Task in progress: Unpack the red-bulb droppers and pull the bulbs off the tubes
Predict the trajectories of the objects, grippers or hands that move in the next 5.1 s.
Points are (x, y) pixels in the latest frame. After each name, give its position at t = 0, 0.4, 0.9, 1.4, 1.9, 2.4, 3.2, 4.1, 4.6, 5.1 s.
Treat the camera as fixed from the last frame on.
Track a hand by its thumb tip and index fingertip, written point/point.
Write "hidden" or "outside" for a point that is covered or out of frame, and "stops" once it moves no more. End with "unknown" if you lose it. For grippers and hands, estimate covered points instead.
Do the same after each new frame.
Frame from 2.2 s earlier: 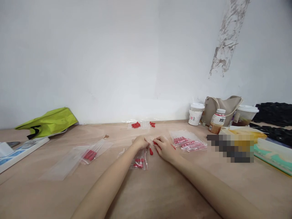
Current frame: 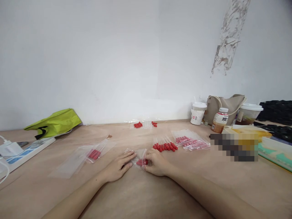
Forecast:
clear zip bag: (137, 159) (137, 159) (137, 159) (137, 159) (136, 158) (139, 158) (138, 166) (141, 169) (117, 159) (77, 167)
bunch of red-bulb droppers: (139, 162) (141, 161) (147, 156) (166, 134) (161, 144) (160, 144) (164, 144) (164, 144) hidden hidden
left hand: (132, 164)/(137, 155) (132, 166)/(136, 154) (130, 167)/(135, 154) (130, 168)/(133, 155) (130, 159)/(131, 148) (141, 161)/(145, 152) (147, 152)/(145, 148) (150, 156)/(148, 157) (122, 141)/(121, 145) (94, 147)/(92, 142)
right hand: (142, 167)/(142, 165) (142, 168)/(144, 164) (151, 159)/(148, 155) (170, 129)/(170, 127) (165, 144)/(158, 143) (161, 150)/(157, 146) (151, 158)/(150, 156) (153, 154)/(152, 155) (153, 156)/(155, 155) (155, 156)/(154, 156)

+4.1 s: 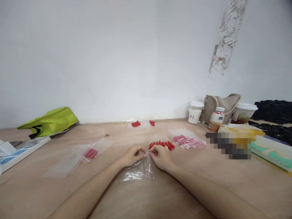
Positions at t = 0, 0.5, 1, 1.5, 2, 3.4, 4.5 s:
clear zip bag: (138, 168) (114, 158) (73, 167) (65, 166) stops
clear zip bag: (95, 151) (95, 151) (95, 151) (101, 147) (103, 146) (136, 149) (132, 156)
left hand: (147, 155)/(145, 156) (119, 140)/(118, 144) (90, 146)/(88, 142) (103, 149)/(104, 150) (107, 144)/(105, 144) (129, 139)/(129, 143) (151, 160)/(144, 155)
right hand: (150, 153)/(149, 154) (150, 155)/(152, 154) (152, 155)/(152, 155) (151, 155)/(151, 156) (151, 156)/(151, 156) (151, 156)/(151, 157) (156, 154)/(153, 154)

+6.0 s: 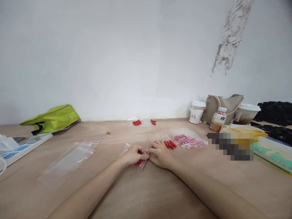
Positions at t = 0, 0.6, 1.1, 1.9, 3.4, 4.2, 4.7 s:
bunch of red-bulb droppers: hidden hidden hidden (138, 156) (147, 154) (148, 152) (149, 151)
left hand: (150, 157)/(145, 157) (148, 159)/(145, 159) (144, 157)/(146, 161) (132, 162)/(135, 152) (133, 164)/(136, 154) (133, 164)/(135, 155) (133, 159)/(134, 156)
right hand: (149, 155)/(149, 155) (149, 156)/(150, 159) (150, 156)/(150, 161) (149, 155)/(147, 158) (149, 149)/(152, 148) (152, 150)/(155, 144) (151, 151)/(153, 145)

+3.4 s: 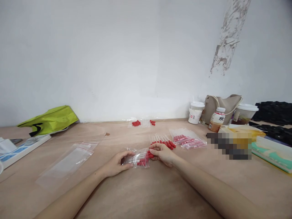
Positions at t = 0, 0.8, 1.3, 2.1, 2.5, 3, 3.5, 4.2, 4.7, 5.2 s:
clear zip bag: (136, 158) (137, 159) (137, 158) (130, 161) (130, 161) (130, 161) (130, 161) (136, 159) (138, 161) (135, 164)
bunch of red-bulb droppers: (146, 155) (147, 153) (148, 152) (153, 132) (152, 136) (151, 142) stops
bunch of red-bulb droppers: (138, 162) (139, 163) (138, 162) (133, 165) (133, 165) (133, 165) (133, 165) (141, 162) (148, 164) (157, 153)
left hand: (132, 165)/(135, 155) (132, 165)/(134, 156) (132, 160)/(134, 157) (133, 145)/(133, 147) (147, 139)/(145, 142) unknown
right hand: (148, 150)/(151, 149) (151, 151)/(154, 144) (151, 152)/(152, 145) (154, 133)/(151, 129) (146, 146)/(139, 147) (153, 143)/(147, 140) (153, 146)/(150, 146) (147, 169)/(143, 162) (151, 169)/(150, 162) (159, 154)/(159, 152)

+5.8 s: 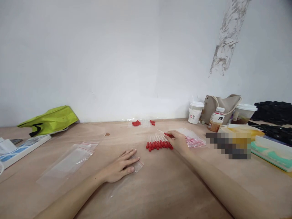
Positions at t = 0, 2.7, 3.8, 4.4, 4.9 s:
clear zip bag: (129, 169) hidden (80, 160) stops
clear zip bag: hidden (182, 138) (144, 167) (143, 169) (143, 171)
bunch of red-bulb droppers: (166, 134) (165, 142) (165, 142) hidden hidden
bunch of red-bulb droppers: hidden (181, 141) (145, 169) (145, 170) (146, 172)
right hand: (166, 135)/(166, 135) (183, 134)/(190, 138) (151, 159)/(150, 157) (152, 166)/(156, 156) (152, 167)/(159, 157)

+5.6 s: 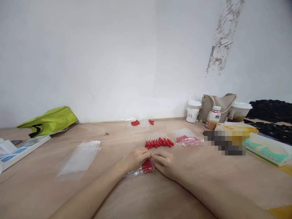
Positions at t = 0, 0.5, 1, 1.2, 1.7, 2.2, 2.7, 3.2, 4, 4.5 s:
bunch of red-bulb droppers: (144, 167) (143, 167) (142, 163) (141, 166) (141, 164) (141, 163) (143, 162) (145, 162) (160, 148) (146, 134)
right hand: (154, 162)/(150, 161) (154, 159)/(154, 162) (155, 163)/(154, 166) (156, 162)/(152, 163) (149, 170)/(145, 162) (148, 171)/(148, 161) (150, 170)/(149, 163) (148, 165)/(145, 162) (167, 146)/(166, 144) (146, 134)/(144, 134)

